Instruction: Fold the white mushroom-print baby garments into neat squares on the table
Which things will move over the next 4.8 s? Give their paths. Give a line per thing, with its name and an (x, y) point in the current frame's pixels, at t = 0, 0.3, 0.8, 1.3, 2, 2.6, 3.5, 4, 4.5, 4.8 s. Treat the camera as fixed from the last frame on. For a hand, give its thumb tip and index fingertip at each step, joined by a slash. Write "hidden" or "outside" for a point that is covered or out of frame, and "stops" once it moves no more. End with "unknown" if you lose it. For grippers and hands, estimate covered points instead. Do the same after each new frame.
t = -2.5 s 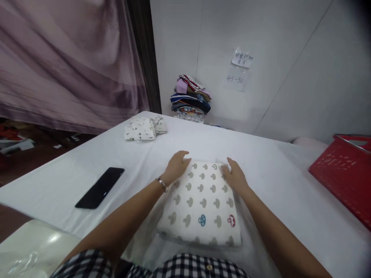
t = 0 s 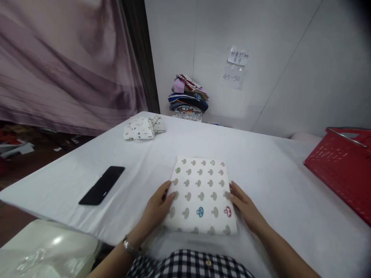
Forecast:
folded white cloth with large mushroom print: (201, 193) (200, 194) (200, 193) (200, 189) (236, 191) (224, 183) (210, 174) stops
left hand: (173, 193)/(171, 183) (164, 198)/(168, 187) (165, 201)/(175, 189) (169, 210)/(177, 189) (187, 163)/(198, 169) unknown
right hand: (231, 193)/(231, 180) (238, 213)/(235, 195) (233, 211)/(222, 199) (231, 200)/(226, 185) (245, 138)/(243, 130) (232, 157)/(231, 152) (242, 175)/(240, 177) (242, 174)/(243, 178) (242, 176)/(243, 179) (248, 169)/(245, 176)

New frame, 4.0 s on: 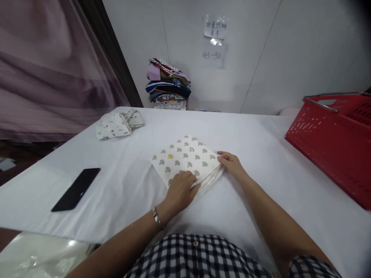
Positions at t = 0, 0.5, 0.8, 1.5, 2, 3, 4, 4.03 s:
left hand: (198, 185)/(196, 185) (199, 191)/(196, 187) (195, 180)/(192, 186) (195, 181)/(194, 185) (198, 192)/(195, 187) (195, 186)/(193, 189) (187, 200)/(189, 203) (187, 200)/(189, 203)
right hand: (219, 158)/(220, 162) (219, 160)/(221, 163) (225, 152)/(223, 159) (219, 159)/(223, 165) (220, 156)/(222, 163) (214, 162)/(217, 164) (221, 163)/(225, 166) (221, 164)/(225, 166)

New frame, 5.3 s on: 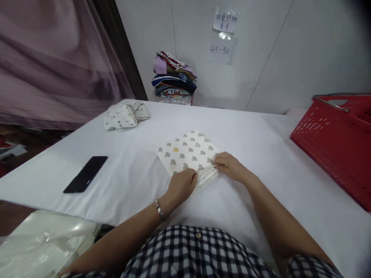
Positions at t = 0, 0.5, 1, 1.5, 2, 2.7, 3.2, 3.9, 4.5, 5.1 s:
left hand: (196, 175)/(195, 179) (195, 179)/(199, 180) (199, 177)/(199, 181) (201, 181)/(203, 182) (202, 181)/(201, 181) (203, 184)/(204, 188) (203, 182)/(204, 185) (202, 185)/(201, 185) stops
right hand: (216, 166)/(213, 168) (220, 163)/(217, 165) (219, 165)/(214, 169) (218, 168)/(214, 172) (223, 171)/(220, 174) (221, 170)/(218, 172) (216, 175)/(211, 173) (216, 171)/(213, 176) (218, 171)/(215, 175) (213, 179)/(208, 182)

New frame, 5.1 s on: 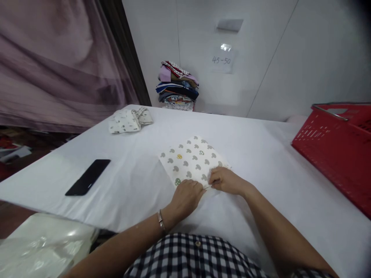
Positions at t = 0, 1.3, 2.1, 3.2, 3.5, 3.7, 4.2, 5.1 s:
folded white cloth with large mushroom print: (194, 163) (195, 168) (191, 169) (195, 172) (195, 171) (199, 173) (197, 171) (192, 170)
left hand: (204, 188)/(200, 192) (191, 163)/(187, 152) (188, 161)/(184, 151) stops
right hand: (215, 185)/(210, 187) (212, 171)/(213, 159) (192, 154)/(196, 143) (199, 136)/(201, 139) (197, 134)/(200, 138) (197, 135)/(200, 138) (204, 142)/(207, 145) (195, 151)/(197, 142)

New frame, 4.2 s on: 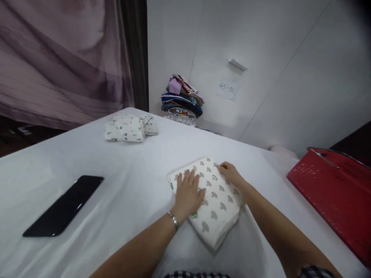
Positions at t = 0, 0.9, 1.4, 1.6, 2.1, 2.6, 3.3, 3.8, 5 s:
right hand: (218, 167)/(220, 170) (210, 177)/(211, 165) (210, 181)/(212, 169) (210, 182)/(212, 170) (211, 182)/(212, 171) (201, 205)/(201, 188) (224, 192)/(226, 181) (225, 190)/(229, 180) (228, 189)/(231, 180)

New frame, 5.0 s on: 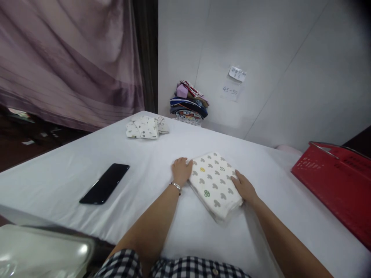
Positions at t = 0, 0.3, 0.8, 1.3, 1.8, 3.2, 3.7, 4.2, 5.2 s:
left hand: (191, 161)/(188, 160) (193, 162)/(188, 164) (192, 164)/(188, 162) (191, 171)/(186, 174) (197, 167)/(190, 168) (199, 167)/(194, 161) (204, 174)/(200, 164) stops
right hand: (233, 178)/(236, 171) (237, 176)/(240, 171) (237, 178)/(241, 174) (234, 162)/(239, 158) (241, 169)/(248, 170) (233, 179)/(239, 166) (215, 175)/(220, 166) (200, 161)/(202, 153) (201, 154)/(202, 149)

